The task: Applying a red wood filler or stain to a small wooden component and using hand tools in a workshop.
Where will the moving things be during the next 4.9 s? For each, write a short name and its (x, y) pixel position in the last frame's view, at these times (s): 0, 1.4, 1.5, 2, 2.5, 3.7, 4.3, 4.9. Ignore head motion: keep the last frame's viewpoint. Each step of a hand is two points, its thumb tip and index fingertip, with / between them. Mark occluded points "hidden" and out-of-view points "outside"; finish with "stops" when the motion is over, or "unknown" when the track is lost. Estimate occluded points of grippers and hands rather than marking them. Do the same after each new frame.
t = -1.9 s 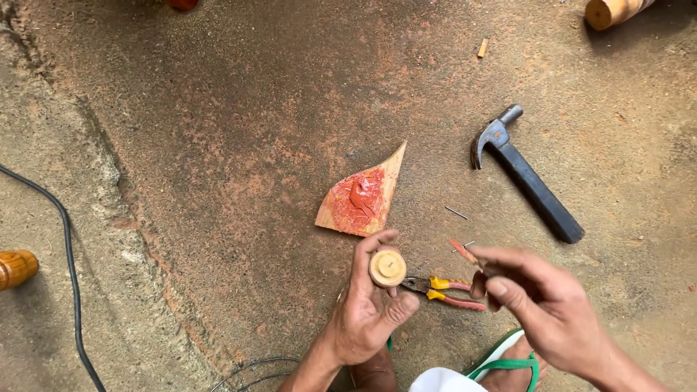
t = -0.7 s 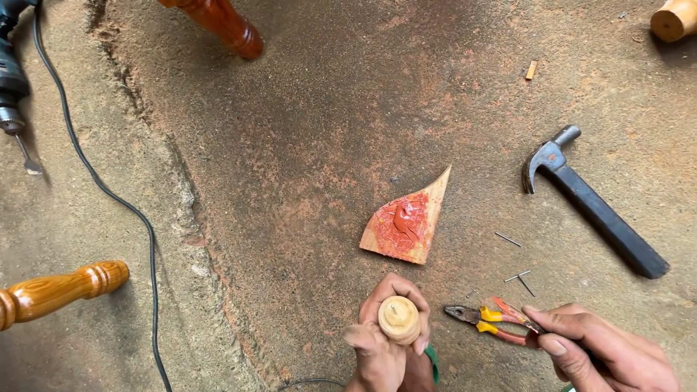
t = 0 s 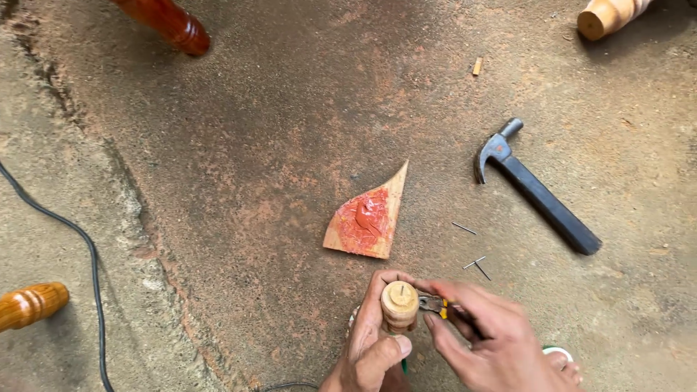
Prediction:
small turned wooden piece: (400, 305) (394, 295) (395, 296) (392, 292) (348, 267) (336, 270) (347, 262) (379, 266)
yellow-handled chisel: (463, 318) (488, 318) (489, 319) (516, 324) (509, 271) (472, 232) (467, 232) (464, 277)
left hand: (400, 344)/(411, 281) (420, 320)/(395, 266) (423, 321)/(396, 268) (409, 305)/(383, 266) (371, 273)/(344, 255) (337, 280)/(333, 250) (359, 275)/(338, 250) (386, 284)/(375, 251)
right hand: (431, 324)/(428, 281) (462, 325)/(460, 300) (461, 324)/(459, 298) (466, 328)/(458, 302) (464, 262)/(461, 245) (431, 229)/(426, 222) (425, 231)/(419, 227) (457, 276)/(440, 267)

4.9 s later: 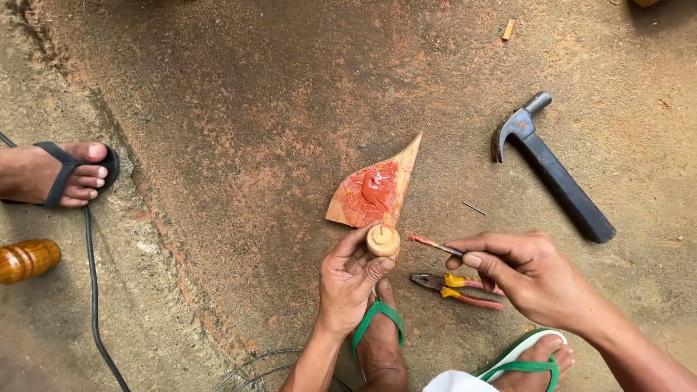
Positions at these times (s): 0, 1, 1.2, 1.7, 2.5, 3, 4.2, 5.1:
small turned wooden piece: (382, 242) (379, 249) (380, 249) (398, 266) (403, 281) (400, 290) (383, 269) (340, 237)
yellow-handled chisel: (477, 259) (502, 292) (504, 306) (541, 267) (528, 256) (559, 243) (518, 318) (464, 233)
left hand: (390, 263)/(378, 225) (395, 272)/(368, 234) (391, 269)/(365, 235) (397, 283)/(395, 243) (395, 296)/(405, 260) (391, 306)/(405, 267) (397, 290)/(369, 256) (347, 252)/(334, 226)
right hand: (470, 259)/(450, 247) (477, 312)/(443, 258) (463, 317)/(436, 279) (511, 315)/(462, 269) (513, 306)/(459, 265) (532, 292)/(481, 247) (474, 334)/(445, 300) (420, 228)/(412, 210)

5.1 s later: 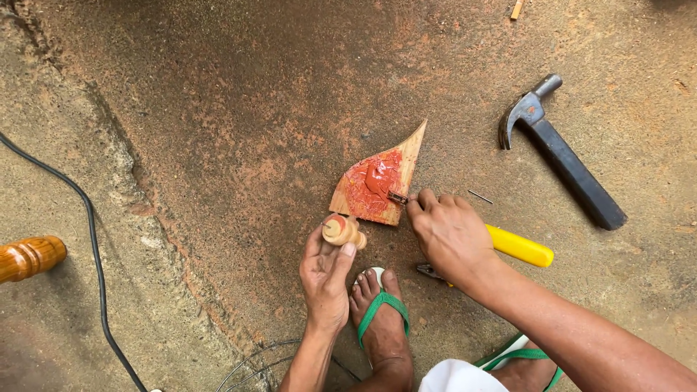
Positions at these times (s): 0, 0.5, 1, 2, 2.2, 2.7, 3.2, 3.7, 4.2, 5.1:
small turned wooden piece: (341, 231) (361, 237) (368, 244) (373, 253) (372, 253) (368, 246) (364, 243) (361, 246) (357, 243) (367, 268)
yellow-handled chisel: (470, 226) (491, 238) (477, 253) (512, 247) (511, 249) (500, 271) (492, 279) (477, 294) (473, 297) (528, 250)
left hand: (349, 246)/(336, 219) (374, 260)/(357, 224) (383, 269)/(366, 229) (384, 274)/(370, 231) (383, 273)/(369, 231) (386, 266)/(358, 232) (384, 260)/(354, 229) (384, 256)/(346, 238) (383, 250)/(346, 234) (357, 285)/(366, 251)
right hand: (424, 221)/(416, 202) (450, 232)/(436, 221) (445, 255)/(425, 243) (472, 280)/(431, 230) (466, 280)/(431, 237) (463, 285)/(425, 246) (459, 297)/(423, 255) (445, 299)/(410, 257) (439, 304)/(411, 274) (469, 284)/(435, 242)

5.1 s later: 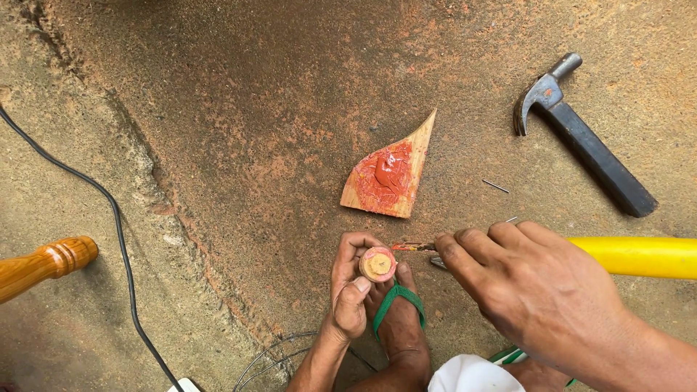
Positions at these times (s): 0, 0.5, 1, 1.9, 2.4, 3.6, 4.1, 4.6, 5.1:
small turned wooden piece: (378, 265) (380, 264) (371, 247) (380, 244) (351, 229) (360, 240) stops
yellow-handled chisel: (550, 253) (546, 259) (545, 257) (505, 281) (513, 269) (487, 243) (478, 249) (473, 271) (480, 274)
left hand: (367, 282)/(378, 247) (368, 281)/(377, 245) (370, 267)/(370, 230) (396, 260)/(365, 232) (370, 242)/(339, 222) (360, 264)/(359, 218) (363, 269)/(360, 228) (367, 261)/(350, 225) (371, 261)/(343, 229)
right hand: (484, 285)/(448, 240) (482, 292)/(446, 248) (483, 287)/(455, 251) (457, 284)/(439, 253) (455, 269)/(440, 244) (449, 242)/(438, 230) (437, 257)/(425, 243) (432, 272)/(419, 257) (437, 271)/(426, 252)

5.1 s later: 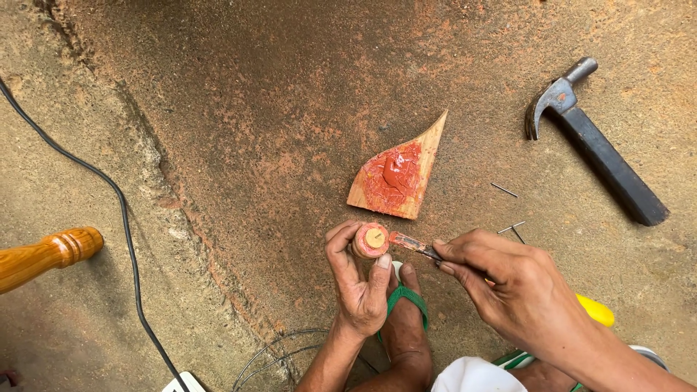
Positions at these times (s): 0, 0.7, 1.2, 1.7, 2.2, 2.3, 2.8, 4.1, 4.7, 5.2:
small turned wooden piece: (371, 241) (369, 235) (371, 239) (378, 236) (382, 235) (383, 237) (385, 243) (382, 245) (388, 255) (387, 251)
yellow-handled chisel: (497, 277) (491, 304) (537, 270) (525, 285) (467, 268) (468, 268) (461, 268) (535, 285) (557, 267) (557, 275)
left hand: (382, 259)/(355, 226) (389, 248)/(348, 229) (396, 248)/(354, 230) (389, 245)/(362, 228) (402, 253)/(365, 228) (399, 256)/(369, 229) (387, 266)/(375, 227) (381, 267)/(375, 227) stops
right hand: (451, 273)/(441, 253) (441, 298)/(434, 280) (474, 278)/(450, 236) (473, 290)/(447, 258) (450, 265)/(441, 246) (455, 260)/(443, 246) (451, 263)/(439, 248) (492, 289)/(475, 258) (500, 291)/(465, 249) (495, 300)/(460, 250)

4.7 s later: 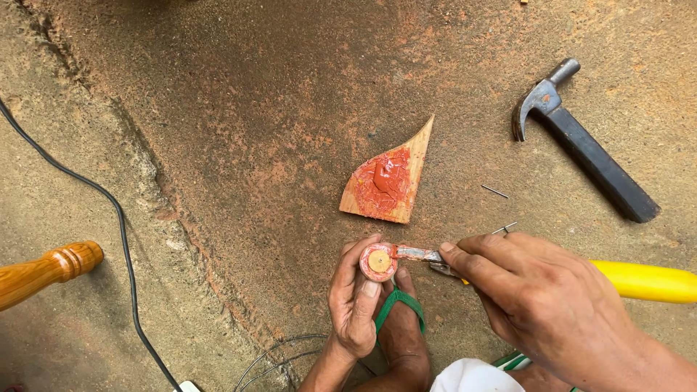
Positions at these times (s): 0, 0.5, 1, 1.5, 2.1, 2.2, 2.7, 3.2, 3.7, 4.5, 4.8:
small turned wooden piece: (378, 261) (376, 258) (370, 252) (372, 253) (368, 250) (368, 250) (368, 251) (368, 251) (367, 251) (373, 251) (357, 243)
yellow-handled chisel: (542, 270) (543, 278) (534, 299) (522, 280) (496, 296) (489, 301) (528, 289) (529, 292) (515, 279) (515, 297) (521, 294)
left hand: (372, 277)/(374, 240) (371, 277)/(370, 237) (373, 272)/(359, 234) (384, 272)/(359, 236) (386, 265)/(350, 239) (385, 266)/(350, 240) (382, 264)/(347, 241) (386, 262)/(347, 244) (384, 264)/(348, 243) (392, 261)/(353, 236) (382, 251)/(343, 234)
right hand: (488, 295)/(451, 254) (483, 304)/(446, 255) (467, 312)/(439, 270) (467, 295)/(444, 251) (456, 301)/(432, 263) (454, 304)/(430, 266) (474, 301)/(447, 262) (469, 304)/(445, 262) (465, 298)/(437, 255) (462, 300)/(438, 262) (473, 299)/(448, 264)

